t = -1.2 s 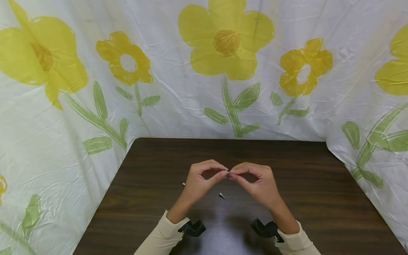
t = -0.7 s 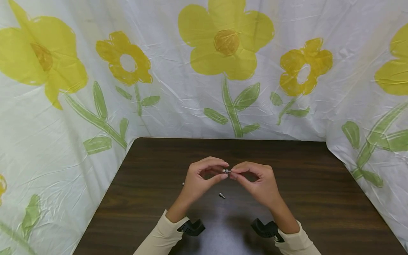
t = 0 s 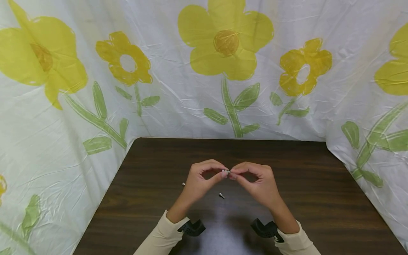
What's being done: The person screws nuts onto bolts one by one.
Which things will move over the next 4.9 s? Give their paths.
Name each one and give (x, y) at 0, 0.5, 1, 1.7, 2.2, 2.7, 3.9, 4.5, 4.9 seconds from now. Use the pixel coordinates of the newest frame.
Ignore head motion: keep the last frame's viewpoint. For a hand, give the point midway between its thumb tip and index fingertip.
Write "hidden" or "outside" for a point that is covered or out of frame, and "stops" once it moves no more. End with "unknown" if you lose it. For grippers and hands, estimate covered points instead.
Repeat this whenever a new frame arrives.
left hand: (224, 173) (222, 169) (224, 174) (221, 171) (224, 174) (222, 172) (223, 173) (219, 166) (223, 174)

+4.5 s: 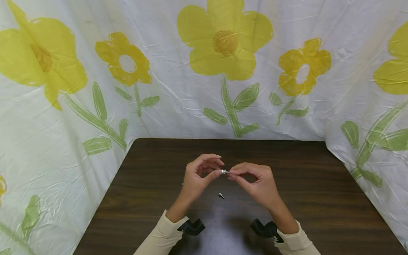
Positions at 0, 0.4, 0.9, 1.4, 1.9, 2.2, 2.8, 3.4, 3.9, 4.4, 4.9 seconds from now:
small metal bolt: (227, 172) (227, 172) (228, 172) (228, 171) (227, 170) (227, 169) (227, 170) (226, 175) (225, 177) (224, 179) (223, 182)
small silver nut: (223, 171) (224, 172) (224, 172) (224, 170) (224, 169) (224, 169) (224, 170) (224, 174) (222, 176) (221, 179) (220, 181)
left hand: (219, 166) (223, 174) (221, 172) (220, 171) (221, 171) (221, 170) (221, 170) (221, 173) (220, 175) (218, 179) (217, 181)
right hand: (230, 177) (229, 177) (229, 177) (228, 175) (227, 174) (227, 173) (226, 174) (225, 177) (223, 178) (222, 181) (221, 182)

